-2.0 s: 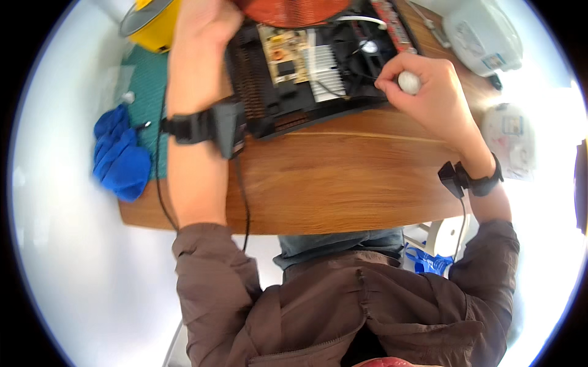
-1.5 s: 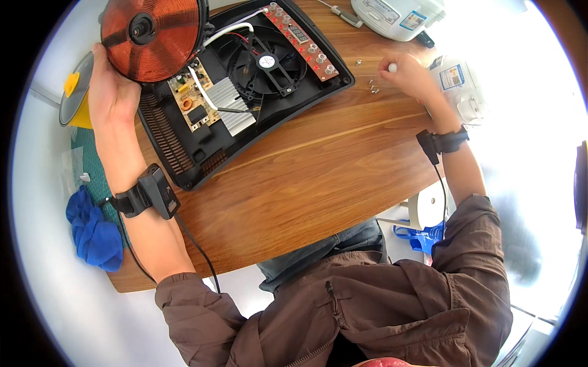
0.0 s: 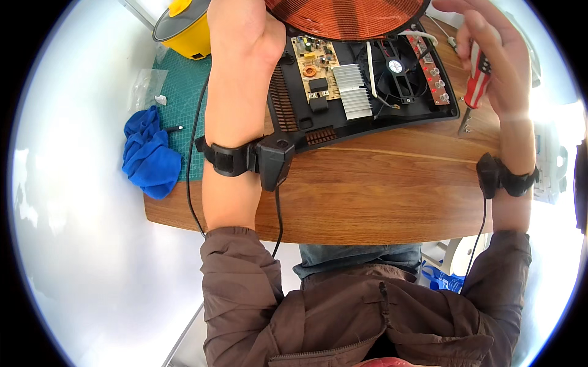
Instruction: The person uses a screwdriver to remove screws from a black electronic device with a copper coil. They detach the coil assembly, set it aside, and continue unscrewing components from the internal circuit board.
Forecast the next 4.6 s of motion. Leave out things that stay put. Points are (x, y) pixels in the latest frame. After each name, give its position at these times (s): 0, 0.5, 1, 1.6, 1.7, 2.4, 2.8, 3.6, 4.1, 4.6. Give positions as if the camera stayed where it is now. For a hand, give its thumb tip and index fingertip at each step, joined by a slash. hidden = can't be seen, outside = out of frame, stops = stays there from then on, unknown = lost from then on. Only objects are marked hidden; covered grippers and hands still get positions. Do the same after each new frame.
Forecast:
round copper induction coil: (347, 11) (395, 24) (463, 12) (483, 13) (498, 19) outside outside (487, 94) (489, 105) (486, 104)
stars-and-stripes handled screwdriver: (476, 84) (487, 89) (498, 91) (506, 102) (516, 101) (490, 45) (493, 57) (493, 158) (480, 159) (477, 165)
left hand: outside outside outside/(399, 26) (410, 32)/(412, 34) (397, 14)/(404, 21) outside outside outside outside outside
right hand: outside (495, 21)/(467, 17) (515, 22)/(497, 18) (528, 42)/(514, 42) (537, 45)/(524, 43) unknown

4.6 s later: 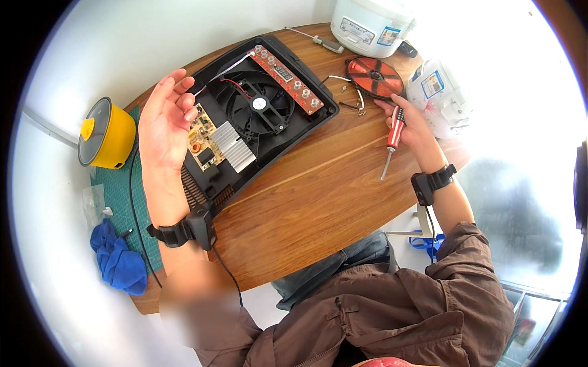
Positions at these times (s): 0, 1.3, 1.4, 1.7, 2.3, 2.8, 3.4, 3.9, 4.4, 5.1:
stars-and-stripes handled screwdriver: (394, 135) (322, 65) (308, 64) (282, 74) (270, 87) (246, 77) (218, 97) (212, 105) (199, 98) hidden
black induction cooker base with circuit board: (243, 122) (243, 122) (243, 122) (243, 122) (243, 122) (240, 135) (240, 133) (244, 137) (248, 134) (247, 129)
left hand: (169, 80)/(183, 72) (135, 102)/(143, 95) (135, 107)/(139, 102) (149, 123)/(147, 115) (156, 133)/(153, 148) (157, 135)/(168, 153) (154, 135)/(166, 131) (156, 133)/(167, 128) (155, 131)/(165, 129) (150, 127)/(164, 125)
right hand: (393, 95)/(390, 99) (335, 14)/(324, 15) (319, 15)/(312, 16) (290, 23)/(281, 18) (281, 37)/(271, 31) (260, 24)/(248, 18) (238, 45)/(218, 38) (223, 58)/(207, 49) (180, 74)/(195, 76) (213, 141)/(198, 139)

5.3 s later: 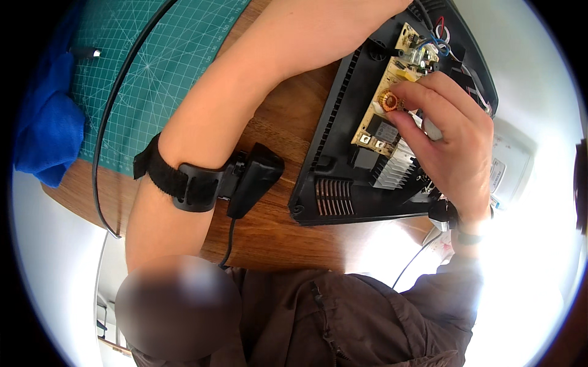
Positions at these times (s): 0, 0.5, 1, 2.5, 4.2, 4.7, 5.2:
stars-and-stripes handled screwdriver: hidden hidden hidden hidden (510, 170) (501, 158) (497, 150)
black induction cooker base with circuit board: (401, 115) (401, 115) (397, 116) (396, 118) (386, 112) (377, 105) (374, 105)
left hand: outside outside/(398, 5) outside/(411, 5) outside outside/(375, 2) outside outside
right hand: (401, 112)/(403, 92) (404, 115)/(405, 95) (404, 122)/(400, 109) (428, 148)/(402, 115) (531, 212)/(523, 192) (515, 187)/(510, 168) (506, 174)/(506, 158)

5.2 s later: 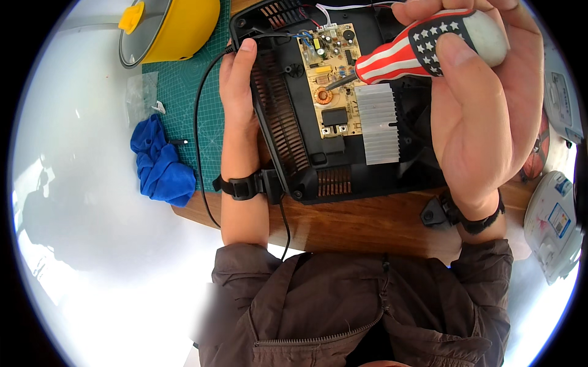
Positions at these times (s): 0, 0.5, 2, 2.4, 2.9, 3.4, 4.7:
stars-and-stripes handled screwdriver: (404, 57) (407, 56) (384, 99) (390, 99) (397, 109) (387, 124) (474, 47)
left hand: (243, 42)/(272, 43) (244, 40)/(274, 39) (252, 39)/(277, 43) (251, 37)/(269, 31) (255, 33)/(273, 30) (257, 31)/(278, 27) (261, 36)/(279, 35)
right hand: (453, 69)/(448, 48) (442, 73)/(446, 46) (399, 94)/(413, 38) (424, 116)/(416, 59) (438, 123)/(435, 83) (425, 139)/(413, 108) unknown

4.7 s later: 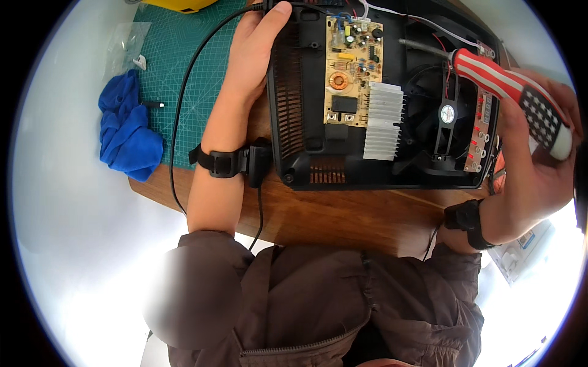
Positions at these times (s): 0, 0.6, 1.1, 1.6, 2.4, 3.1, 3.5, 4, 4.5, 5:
stars-and-stripes handled screwdriver: (496, 83) (460, 43) (459, 43) outside outside (452, 6) (447, 4) outside outside (442, 7)
left hand: (286, 8)/(302, 13) (284, 7)/(306, 13) (283, 8)/(304, 13) (287, 6)/(305, 4) (288, 6)/outside (288, 3)/outside (287, 2)/outside (286, 1)/outside (289, 3)/outside (291, 15)/(303, 10)
right hand: (506, 99)/(544, 79) (466, 61)/(503, 30) (465, 61)/(501, 27) unknown

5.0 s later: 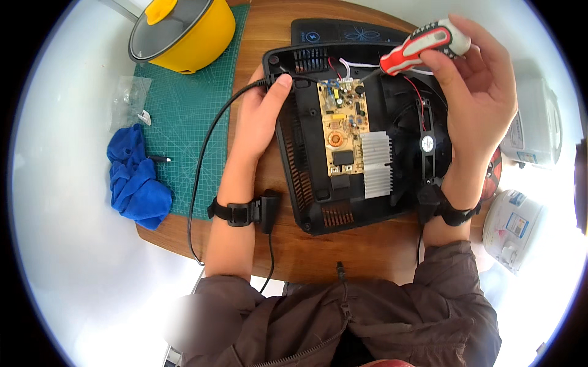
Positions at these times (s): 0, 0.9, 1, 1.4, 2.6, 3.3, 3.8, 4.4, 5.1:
stars-and-stripes handled screwdriver: (411, 53) (410, 50) (411, 54) (405, 45) (405, 43) (406, 51) (408, 49) (395, 45) (391, 42)
right hand: (428, 49)/(453, 16) (427, 52)/(450, 18) (429, 55)/(455, 22) (420, 39)/(436, 6) (424, 36)/(440, 4) (411, 43)/(424, 10) (414, 43)/(429, 12) (398, 35)/(408, 3) (392, 26)/outside

